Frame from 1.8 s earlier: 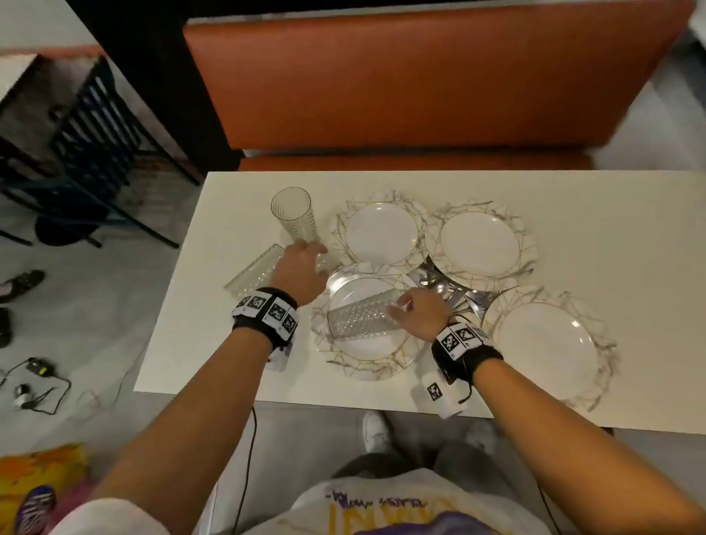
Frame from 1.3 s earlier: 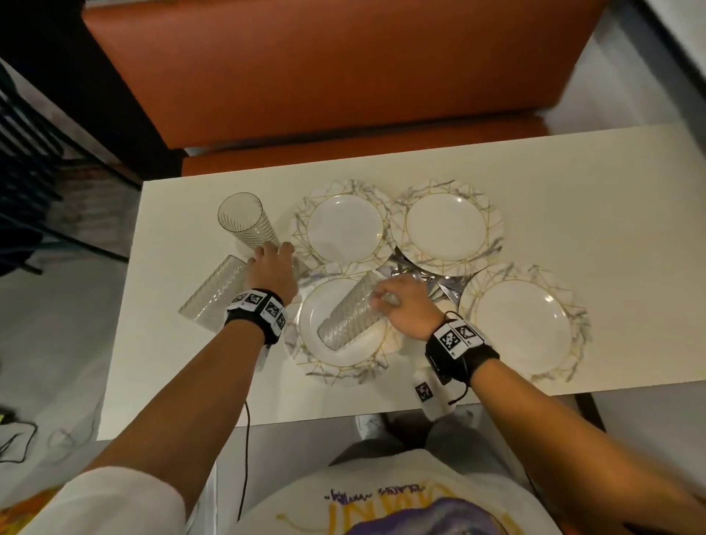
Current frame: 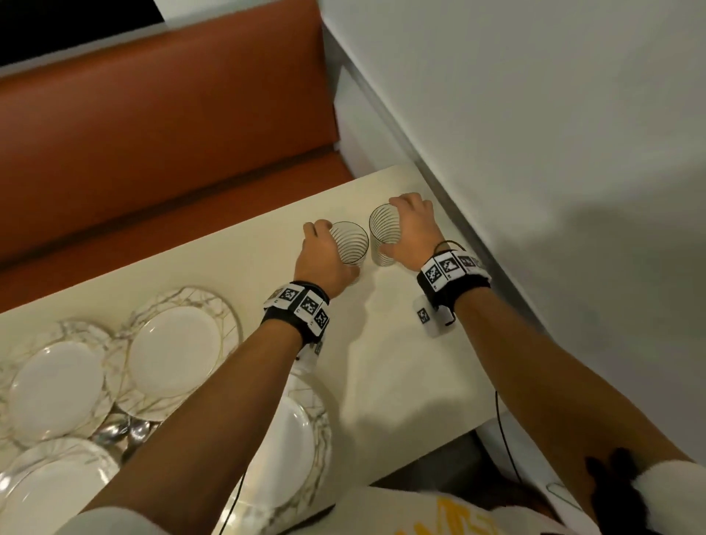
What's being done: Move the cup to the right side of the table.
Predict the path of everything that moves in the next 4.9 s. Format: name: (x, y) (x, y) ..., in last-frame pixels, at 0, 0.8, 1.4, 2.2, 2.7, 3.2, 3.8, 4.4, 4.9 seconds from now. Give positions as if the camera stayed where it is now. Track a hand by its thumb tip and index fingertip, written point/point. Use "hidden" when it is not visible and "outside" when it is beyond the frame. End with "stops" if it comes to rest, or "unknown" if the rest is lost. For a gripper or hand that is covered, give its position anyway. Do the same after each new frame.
clear ribbed cup: (385, 229) (410, 199) stops
clear ribbed cup: (349, 244) (377, 217) stops
clear ribbed cup: outside outside outside outside outside outside (338, 296) (428, 249) (432, 234)
clear ribbed cup: outside outside outside outside outside outside (269, 305) (384, 256) (391, 245)
left hand: (361, 272)/(329, 230) (391, 243)/(353, 192) (195, 333)/(198, 320) outside outside outside (277, 338)/(242, 288) (408, 277)/(371, 238) (421, 269)/(366, 230)
right hand: (379, 245)/(394, 201) (402, 215)/(423, 166) (220, 297)/(205, 294) outside outside outside (308, 319)/(344, 274) (417, 264)/(443, 225) (421, 260)/(455, 203)

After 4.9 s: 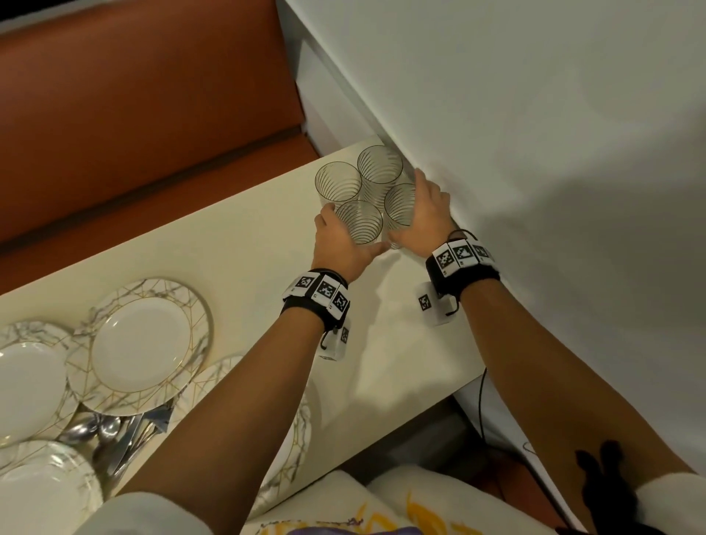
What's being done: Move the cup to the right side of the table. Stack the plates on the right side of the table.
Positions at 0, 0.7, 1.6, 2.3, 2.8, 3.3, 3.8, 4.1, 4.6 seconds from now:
clear ribbed cup: (360, 222) (373, 228) stops
white marbled plate with gold lines: (259, 436) (259, 436) (222, 417) (67, 392) (57, 373) (80, 364) (15, 408) outside hidden
white marbled plate with gold lines: (140, 344) (140, 344) (140, 344) (140, 344) (168, 326) (180, 288) (55, 376) outside outside
white marbled plate with gold lines: (20, 389) (20, 389) (20, 389) (20, 389) (20, 389) (20, 389) (27, 386) (32, 383) (38, 380)
left hand: (388, 242)/(332, 207) (178, 364)/(185, 353) (98, 419)/(113, 405) outside outside outside outside outside outside
right hand: (388, 234)/(420, 174) (260, 346)/(248, 336) (241, 364)/(234, 358) (176, 321)/(182, 306) (211, 309)/(213, 317) (213, 245)/(213, 242) (94, 340)/(102, 328) (12, 373)/(28, 352) (51, 367)/(65, 348)

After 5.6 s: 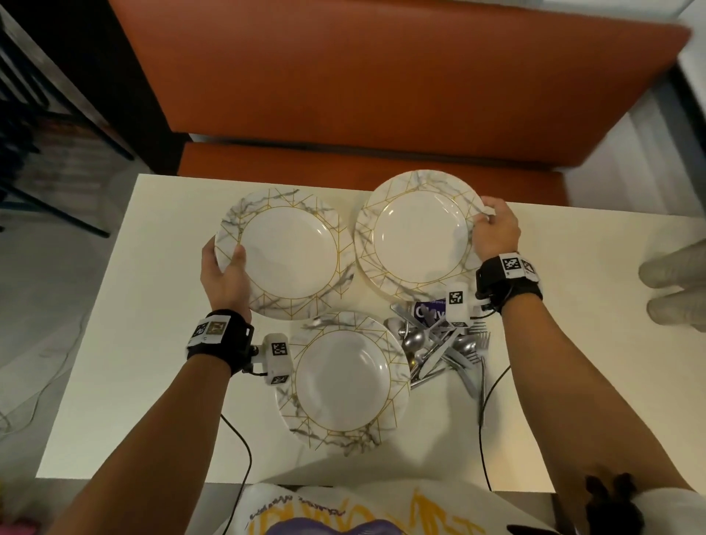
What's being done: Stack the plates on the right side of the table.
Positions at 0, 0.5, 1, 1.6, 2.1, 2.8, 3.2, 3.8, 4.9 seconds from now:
white marbled plate with gold lines: (288, 252) (317, 276) hidden hidden hidden hidden hidden hidden hidden
white marbled plate with gold lines: (421, 236) (368, 270) (328, 306) (285, 308) (275, 295) (323, 265) (356, 271) hidden hidden
white marbled plate with gold lines: (343, 379) (343, 379) (343, 379) (341, 390) (346, 370) (463, 281) (415, 268) (415, 298) (632, 386)
left hand: (242, 246)/(222, 234) (275, 269)/(269, 253) (281, 296)/(255, 283) (234, 300)/(216, 287) (224, 286)/(207, 275) (276, 246)/(263, 229) (319, 255)/(297, 240) (378, 285)/(343, 256) (593, 367)/(570, 339)
right hand: (485, 218)/(479, 203) (434, 254)/(432, 242) (393, 276)/(388, 265) (370, 343)/(370, 314) (378, 324)/(377, 305) (527, 230)/(513, 221) (484, 247)/(473, 236) (488, 299)/(492, 270) (669, 406)/(697, 392)

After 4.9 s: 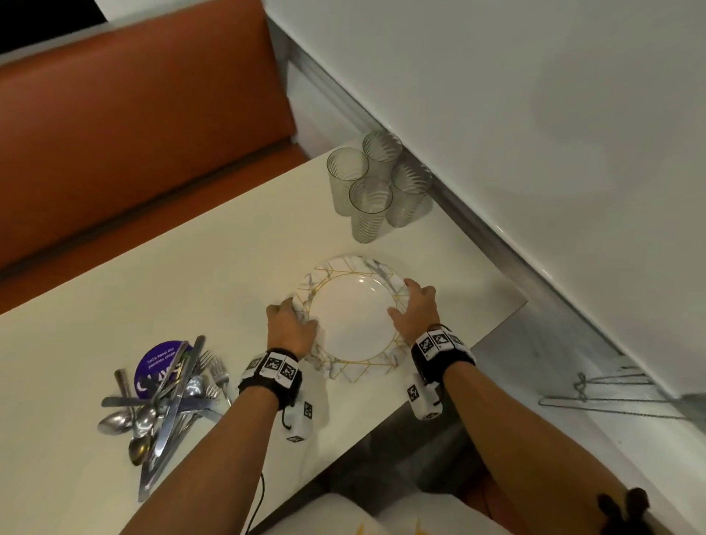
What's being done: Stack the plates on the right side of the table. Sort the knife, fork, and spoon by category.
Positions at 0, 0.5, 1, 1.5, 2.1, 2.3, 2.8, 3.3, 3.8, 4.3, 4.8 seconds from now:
white marbled plate with gold lines: (353, 317) (363, 311) (404, 286) stops
silver table knife: (176, 399) (176, 399) (176, 399) (176, 399) (176, 399) (176, 399) (176, 399) (176, 382) (156, 370) (98, 361) (95, 362)
silver table knife: (152, 403) (152, 403) (152, 403) (152, 403) (152, 403) (152, 403) (152, 403) (175, 394) (197, 386) hidden hidden
left hand: (314, 324)/(294, 309) (328, 344)/(303, 289) (371, 313)/(345, 274) (366, 308)/(345, 285) (258, 348)/(266, 338) (184, 387)/(189, 380) (116, 437)/(120, 430) (166, 424)/(158, 427) (119, 404)/(119, 405) (25, 347)/(42, 344) (40, 357)/(61, 343)
right hand: (391, 311)/(408, 283) (394, 324)/(397, 295) (437, 299)/(436, 268) (437, 308)/(444, 281) (325, 334)/(316, 318) (248, 368)/(235, 364) (187, 412)/(186, 397) (187, 405)/(193, 388) (204, 390)/(200, 387) (161, 357)/(162, 347) (120, 387)/(116, 393)

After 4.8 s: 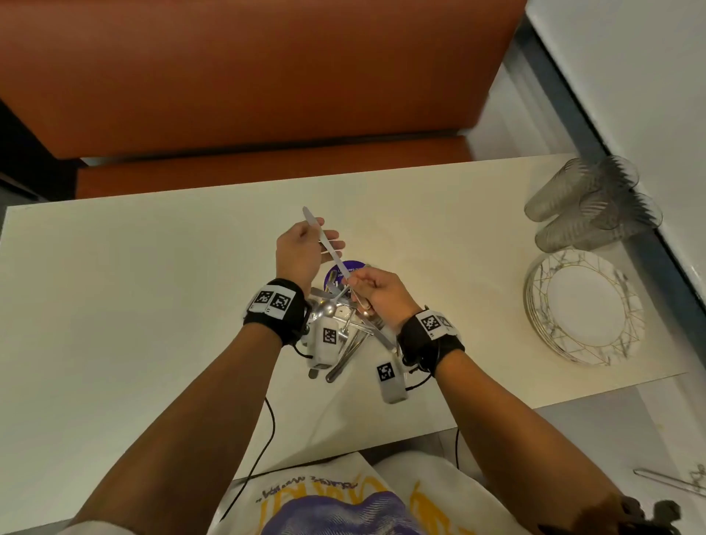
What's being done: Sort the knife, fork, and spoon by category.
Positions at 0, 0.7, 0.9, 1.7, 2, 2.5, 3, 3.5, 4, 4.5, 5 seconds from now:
silver table knife: (332, 252) (325, 288) (323, 287) (351, 265) (351, 272) (362, 281) (345, 264) (312, 257) (303, 273) (298, 271) (297, 270)
silver table knife: hidden (371, 311) (379, 310) (372, 281) (381, 273) (363, 281) (348, 254) (314, 250) hidden hidden hidden
silver spoon: hidden (349, 283) (349, 283) (349, 283) (349, 283) (349, 283) (349, 283) (349, 283) (342, 275) (342, 253) (335, 248)
left hand: (313, 228)/(323, 225) (323, 259)/(332, 263) (321, 258)/(331, 262) (350, 253)/(365, 256) (350, 257)/(365, 260) (364, 260)/(382, 259) (340, 265)/(353, 282) (309, 269)/(308, 279) (301, 282)/(303, 294) (296, 278)/(300, 292) (294, 279)/(303, 291)
right hand: (352, 279)/(345, 283) (387, 318)/(393, 319) (397, 318)/(403, 318) (392, 234)/(399, 236) (374, 224)/(389, 231) (370, 228)/(381, 229) (358, 206)/(365, 211) (332, 205)/(328, 200) (336, 290)/(347, 295) (341, 277)/(340, 273) (336, 273)/(337, 278)

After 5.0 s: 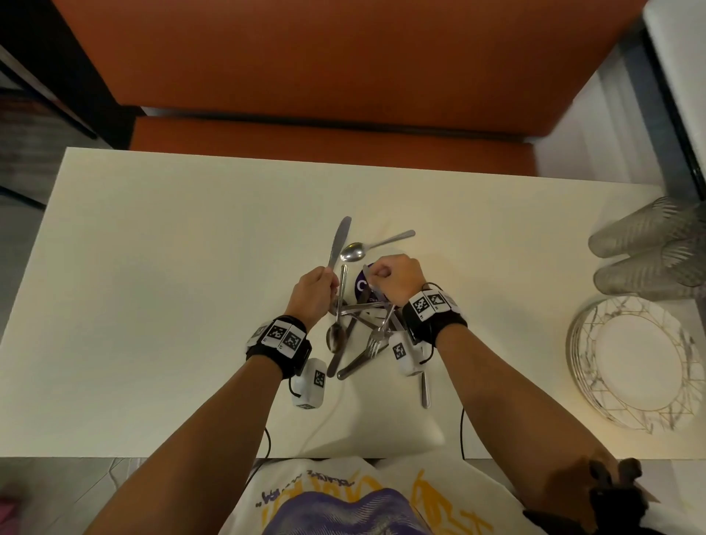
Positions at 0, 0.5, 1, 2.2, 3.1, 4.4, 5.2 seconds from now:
silver table knife: (332, 264) (343, 257) (373, 277) (329, 287) (314, 319) (267, 311) (268, 302)
silver table knife: (386, 303) (388, 275) (376, 282) (331, 287) hidden hidden hidden
silver table knife: (344, 340) (344, 340) (344, 340) (344, 340) (344, 340) (344, 340) (326, 321)
small silver spoon: (340, 310) (340, 310) (340, 310) (340, 310) (340, 310) (311, 293) (315, 294)
silver spoon: (360, 307) (360, 307) (360, 307) (360, 307) (350, 311) (345, 276) (339, 276)
silver fork: (373, 325) (373, 325) (373, 325) (373, 325) (373, 323) (385, 321) (389, 324)
left hand: (327, 273)/(334, 288) (338, 265)/(350, 281) (373, 280)/(386, 294) (330, 294)/(326, 309) (338, 346)/(312, 343) (287, 324)/(279, 330) (291, 313)/(273, 325)
right hand: (370, 275)/(371, 280) (394, 235)/(394, 234) (400, 233)/(399, 229) (404, 260)/(391, 257) (365, 327)/(362, 312) (339, 317)/(344, 311) (329, 323)/(339, 323)

